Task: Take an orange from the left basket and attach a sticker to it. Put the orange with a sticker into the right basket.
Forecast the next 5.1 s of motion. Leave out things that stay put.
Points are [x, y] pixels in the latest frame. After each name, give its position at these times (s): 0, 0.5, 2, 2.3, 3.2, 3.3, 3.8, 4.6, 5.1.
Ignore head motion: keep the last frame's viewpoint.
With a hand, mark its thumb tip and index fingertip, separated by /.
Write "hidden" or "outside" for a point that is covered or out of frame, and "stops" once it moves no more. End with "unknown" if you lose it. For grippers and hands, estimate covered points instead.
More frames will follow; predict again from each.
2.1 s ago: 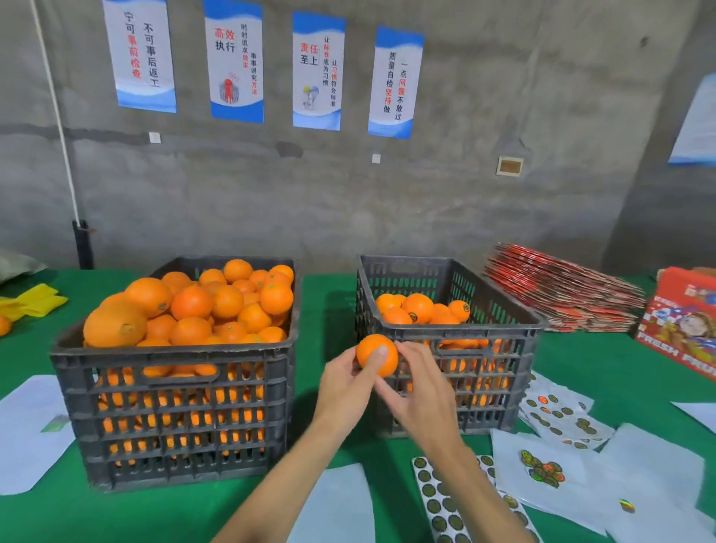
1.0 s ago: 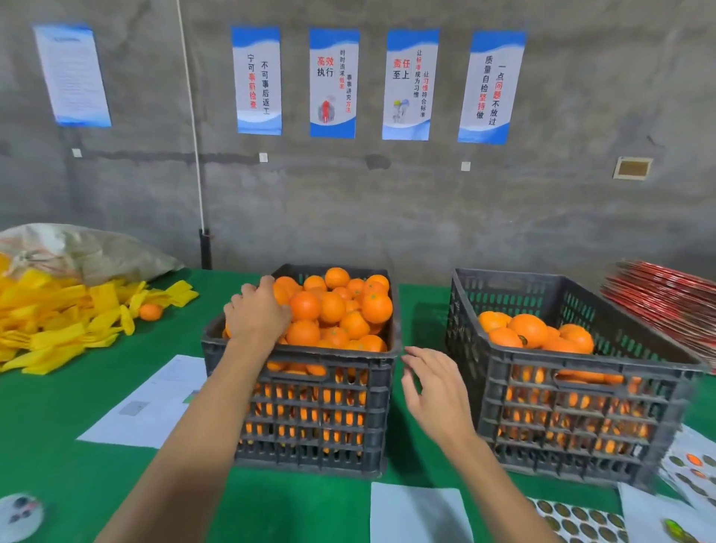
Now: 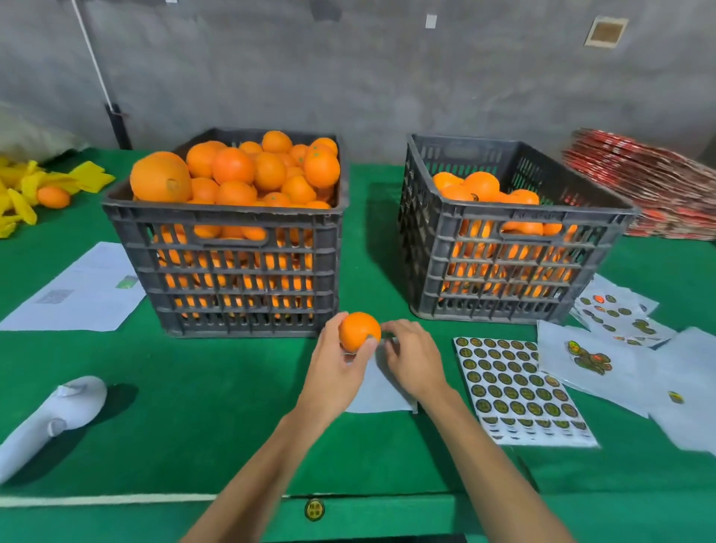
orange: [359, 333] [381, 335] [318, 341] [362, 337] [434, 350] [432, 351] [389, 370] [347, 345] [342, 344]
white backing paper: [378, 383] [378, 383] [388, 433] [389, 439] [588, 366] stops
holographic sticker sheet: hidden [480, 359] [372, 367] [384, 382] [357, 381] stops
left hand: [373, 341]/[351, 313] [391, 336]/[375, 325] [314, 334]/[326, 341] [363, 325]/[357, 334] [442, 342]/[431, 343] [438, 343]/[427, 346] [389, 358]/[382, 364] [343, 335]/[344, 339] [338, 333]/[340, 338]
right hand: [389, 341]/[383, 331] [460, 351]/[479, 344] [404, 354]/[413, 341] [409, 398]/[430, 381] [650, 367]/[637, 388] [652, 368]/[638, 390] [455, 353]/[456, 343] [383, 361]/[383, 353] [365, 365]/[371, 355]

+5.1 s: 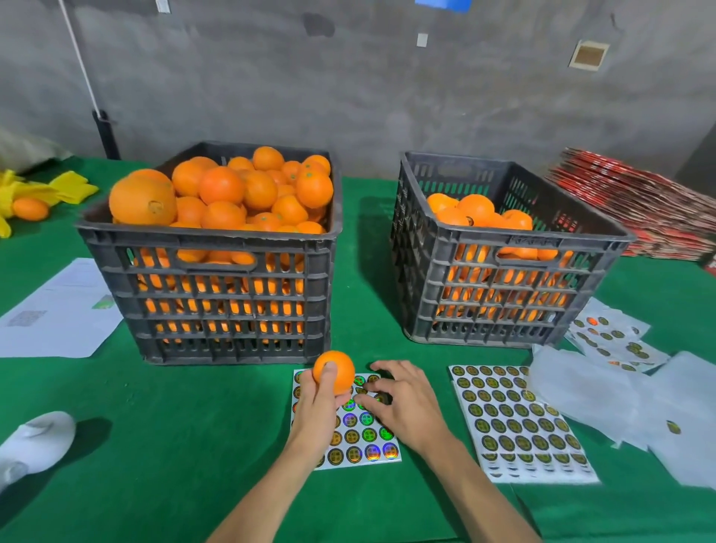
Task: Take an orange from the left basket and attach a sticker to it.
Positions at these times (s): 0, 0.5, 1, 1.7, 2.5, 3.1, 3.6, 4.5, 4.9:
orange: [333, 373] [335, 372] [396, 266] [481, 205] hidden hidden hidden hidden hidden
large orange: [142, 200] [142, 200] [142, 200] [142, 200] [268, 225] [309, 371] stops
left hand: [330, 362]/[331, 366] [331, 362]/[331, 365] [401, 252]/[391, 261] [320, 185]/[310, 164] [304, 234]/[275, 189] [309, 349]/[307, 345] [303, 349]/[303, 346] [303, 351]/[301, 346] [304, 350]/[307, 346]
right hand: [357, 394]/[364, 383] [374, 369]/[371, 379] [396, 292]/[420, 255] [470, 217]/[474, 206] [380, 319]/[373, 308] [339, 385]/[344, 366] [340, 398]/[344, 372] [349, 372]/[348, 385] [342, 360]/[347, 361]

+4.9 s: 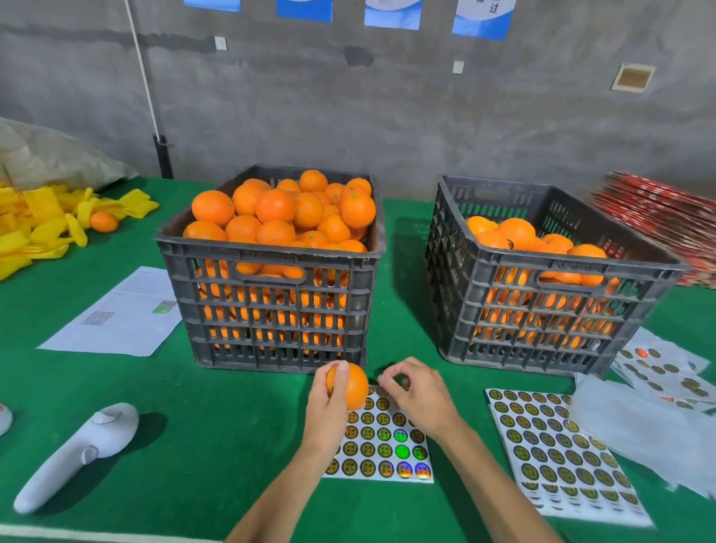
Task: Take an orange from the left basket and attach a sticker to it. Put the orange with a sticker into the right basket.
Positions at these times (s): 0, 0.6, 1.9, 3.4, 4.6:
large orange: [348, 386] [347, 386] [387, 356] [563, 240] [563, 240]
orange: [275, 207] [275, 207] [275, 207] [273, 206] [371, 360]
left hand: [345, 363]/[346, 359] [343, 363]/[343, 360] [375, 324]/[380, 329] [279, 216]/[258, 183] [371, 355]/[375, 358]
right hand: [380, 375]/[383, 376] [374, 399]/[381, 386] [412, 352]/[409, 339] [399, 274]/[391, 252] [394, 380]/[387, 369]

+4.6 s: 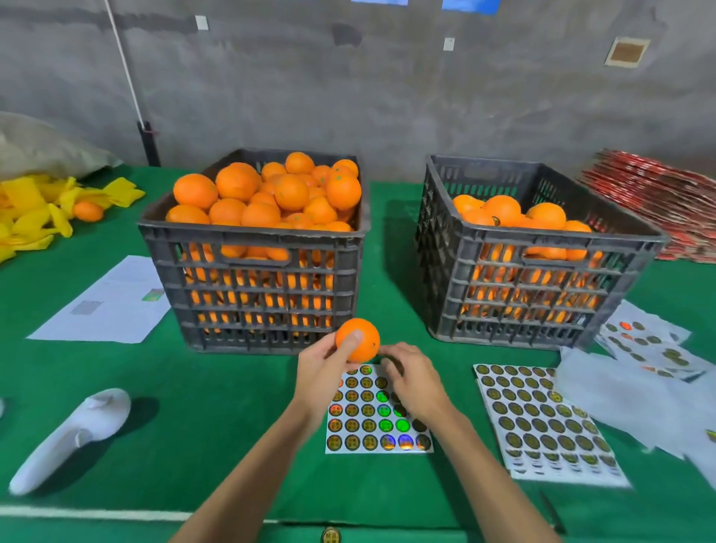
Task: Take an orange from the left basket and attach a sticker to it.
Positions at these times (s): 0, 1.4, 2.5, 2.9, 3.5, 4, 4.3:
orange: [358, 339] [350, 354] [551, 189] [551, 184] hidden hidden hidden
orange: [343, 191] [343, 191] [343, 191] [347, 189] [376, 184] [370, 361] [364, 365]
left hand: [358, 334]/[362, 337] [351, 348]/[356, 353] [444, 189]/[438, 182] [368, 197]/[352, 158] [386, 183]/[381, 152] [370, 354]/[367, 338] [361, 353]/[359, 342]
right hand: [383, 358]/[376, 348] [375, 346]/[367, 343] [537, 198]/[566, 176] [531, 205]/[527, 189] [430, 304]/[420, 287] [384, 374]/[394, 360] [385, 368]/[388, 365]

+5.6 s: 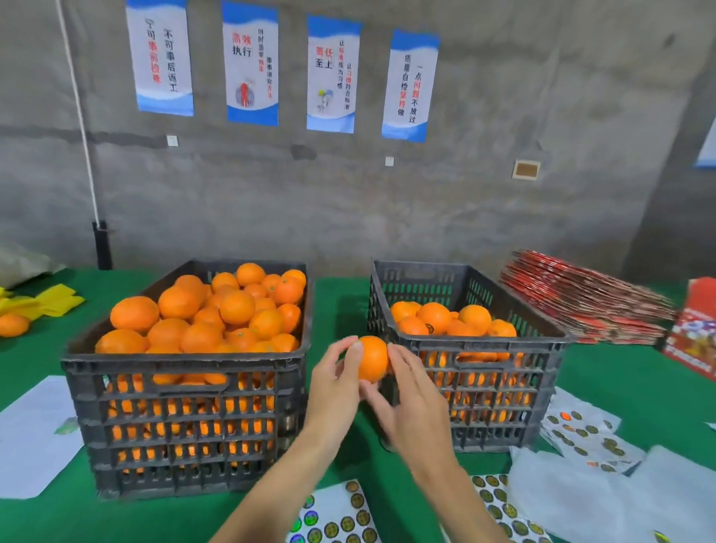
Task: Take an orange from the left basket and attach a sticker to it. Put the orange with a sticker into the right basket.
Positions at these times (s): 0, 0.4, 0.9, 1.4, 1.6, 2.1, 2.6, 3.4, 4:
orange: [370, 358] [428, 279] [399, 287] hidden hidden hidden hidden hidden hidden
orange: [201, 339] [201, 339] [201, 339] [199, 336] [195, 332] [293, 389] [322, 486] stops
left hand: [358, 343]/[361, 336] [404, 288]/[392, 275] [304, 307]/[299, 291] [213, 342]/[191, 322] [215, 335]/[191, 334] [291, 398]/[282, 377] [327, 481]/[321, 486] [323, 484]/[317, 484] [323, 487]/[316, 484]
right hand: [362, 382]/[389, 348] [425, 295]/[439, 290] [396, 315]/[393, 297] [308, 335]/[299, 319] [325, 338]/[315, 322] [360, 413]/[350, 399] [350, 499]/[355, 480] [359, 484]/[353, 497] [348, 482]/[350, 494]

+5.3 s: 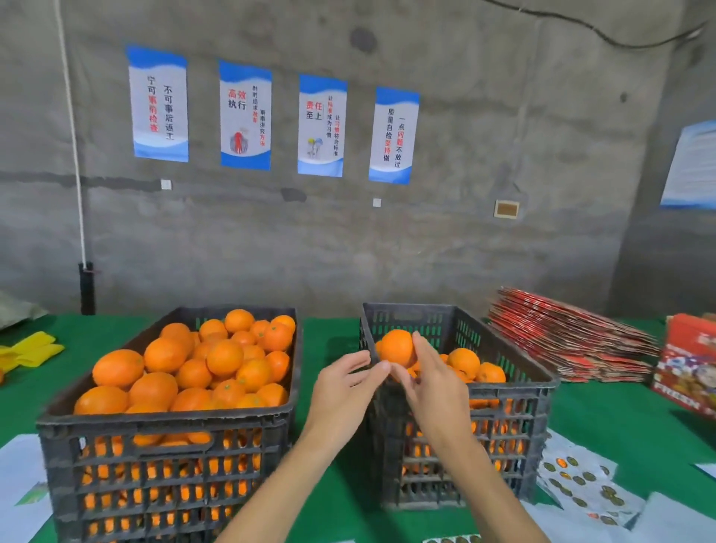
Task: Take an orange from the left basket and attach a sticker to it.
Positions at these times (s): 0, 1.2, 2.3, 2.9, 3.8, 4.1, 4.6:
orange: [225, 357] [241, 327] outside [356, 423] hidden hidden hidden
orange: [164, 354] [164, 354] [164, 354] [164, 354] hidden hidden [237, 352]
left hand: [386, 365]/[376, 353] [257, 335]/[232, 308] outside/[311, 523] [366, 426]/[348, 402] [197, 365]/[173, 336] [171, 358]/[160, 334] [252, 362]/[229, 326]
right hand: [394, 370]/[414, 339] [358, 464]/[350, 453] [357, 540]/outside [353, 456]/[373, 408] [347, 379]/[349, 361] [310, 386]/[310, 364] [334, 425]/[334, 404]

